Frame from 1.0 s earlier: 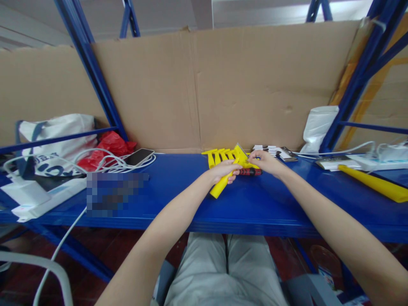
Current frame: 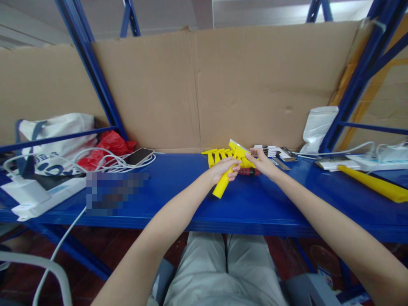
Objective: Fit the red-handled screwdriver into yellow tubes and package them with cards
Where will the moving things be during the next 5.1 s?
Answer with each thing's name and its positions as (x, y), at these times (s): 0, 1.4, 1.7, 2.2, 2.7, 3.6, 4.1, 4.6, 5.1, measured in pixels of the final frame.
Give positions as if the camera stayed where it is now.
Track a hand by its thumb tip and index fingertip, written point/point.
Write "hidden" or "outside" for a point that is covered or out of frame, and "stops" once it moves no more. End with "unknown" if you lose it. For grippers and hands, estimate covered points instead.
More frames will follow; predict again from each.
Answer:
yellow T-shaped scraper with tube handle: (229, 173) (219, 171) stops
red and black screwdriver: (244, 172) (259, 153) (261, 148) (261, 147) (259, 146) stops
left hand: (242, 162)/(238, 161) (227, 161)/(226, 160) (227, 161)/(227, 161) (228, 162)/(228, 162) (227, 161)/(227, 161) (226, 161)/(225, 160) (225, 159)/(224, 159) stops
right hand: (244, 153)/(247, 150) (272, 135)/(274, 141) (277, 132)/(279, 138) (277, 133)/(281, 138) (276, 136)/(277, 135) (277, 132)/(275, 139) (275, 134)/(279, 141) (274, 135)/(276, 141) (274, 136)/(276, 140)

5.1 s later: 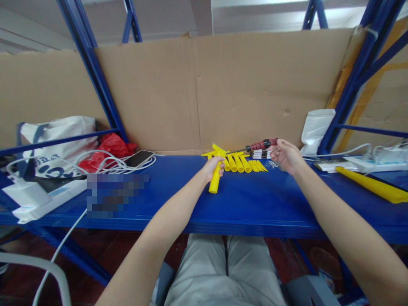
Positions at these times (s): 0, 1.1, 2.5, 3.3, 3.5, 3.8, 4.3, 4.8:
red and black screwdriver: (256, 147) (254, 146) (255, 148) (255, 146) (255, 147) (256, 148) (258, 148) (255, 156)

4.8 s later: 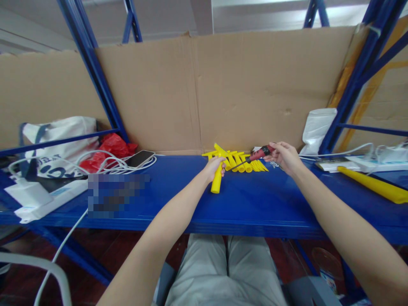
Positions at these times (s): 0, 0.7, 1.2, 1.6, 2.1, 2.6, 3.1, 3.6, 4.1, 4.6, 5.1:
yellow T-shaped scraper with tube handle: (219, 171) (219, 171) (219, 171) (219, 171) (220, 171) (220, 167) (226, 167) (232, 166) (234, 166) (234, 167) (229, 167)
red and black screwdriver: (256, 156) (239, 171) (236, 174) stops
left hand: (226, 159)/(225, 158) (227, 160)/(226, 159) (228, 160)/(226, 159) (228, 160)/(226, 160) (227, 160)/(227, 158) (226, 165)/(232, 154) (231, 168)/(240, 160) (234, 170)/(244, 163) (236, 171)/(245, 163) (236, 170)/(245, 162) (234, 168)/(242, 158)
right hand: (267, 142)/(275, 148) (250, 167)/(254, 168) (247, 171)/(253, 174) (248, 171)/(254, 173) unknown

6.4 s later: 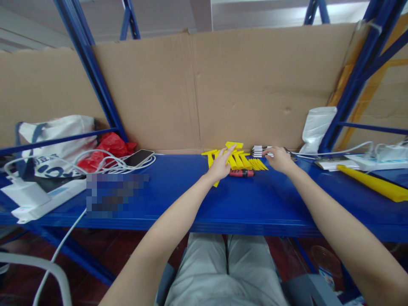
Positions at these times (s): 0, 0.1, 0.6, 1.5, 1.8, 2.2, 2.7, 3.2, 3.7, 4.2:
yellow T-shaped scraper with tube handle: (225, 162) (224, 163) (225, 167) (226, 169) (226, 170) (227, 171) (226, 171) (229, 173) (233, 175) (233, 175)
left hand: (226, 165)/(235, 145) (227, 165)/(231, 143) (232, 165)/(224, 144) (234, 166)/(227, 148) (235, 167)/(229, 149) (237, 168)/(231, 151) (237, 169)/(230, 151) (240, 173)/(236, 152) (244, 176)/(243, 153) (245, 176)/(244, 152)
right hand: (266, 156)/(261, 156) (275, 158)/(269, 158) (280, 164)/(275, 163) (276, 163)/(275, 165) (274, 165)/(276, 167) (276, 165)/(275, 167) (274, 163)/(272, 163) (260, 155)/(259, 158) (248, 157)/(249, 159) (247, 155)/(251, 151)

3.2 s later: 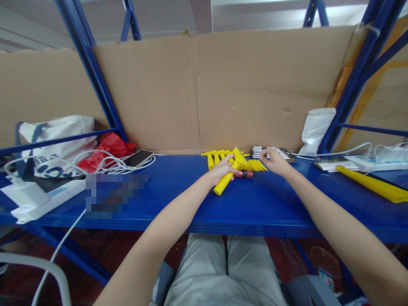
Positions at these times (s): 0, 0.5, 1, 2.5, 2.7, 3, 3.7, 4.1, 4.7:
yellow T-shaped scraper with tube handle: (229, 173) (233, 176) (233, 176) (223, 170) (223, 171) (224, 172) (224, 172) (223, 171) (221, 170)
red and black screwdriver: (238, 174) (238, 174) (238, 174) (253, 163) (258, 155) (262, 148) (261, 146) (260, 145) (257, 145)
left hand: (240, 173)/(236, 153) (244, 177)/(243, 154) (244, 177)/(244, 153) (232, 164)/(223, 150) (230, 166)/(222, 152) (232, 167)/(225, 153) (233, 167)/(229, 153) (232, 166)/(227, 151) (231, 167)/(224, 150)
right hand: (260, 156)/(258, 159) (247, 158)/(249, 160) (247, 156)/(250, 152) (263, 143)/(267, 150) (272, 136)/(276, 147) (280, 131)/(281, 143) (281, 133)/(280, 142) (277, 135)/(280, 140) (271, 138)/(275, 140)

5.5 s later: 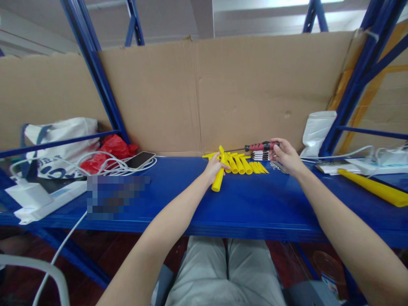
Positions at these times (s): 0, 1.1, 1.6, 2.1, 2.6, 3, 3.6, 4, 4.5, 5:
right hand: (270, 145)/(271, 141) (275, 139)/(273, 145) (275, 139)/(277, 146) (274, 140)/(274, 145) (276, 139)/(275, 142) (276, 140)/(276, 145) (273, 141)/(272, 143) (275, 140)/(276, 144) (271, 143)/(269, 145) (275, 141)/(274, 144)

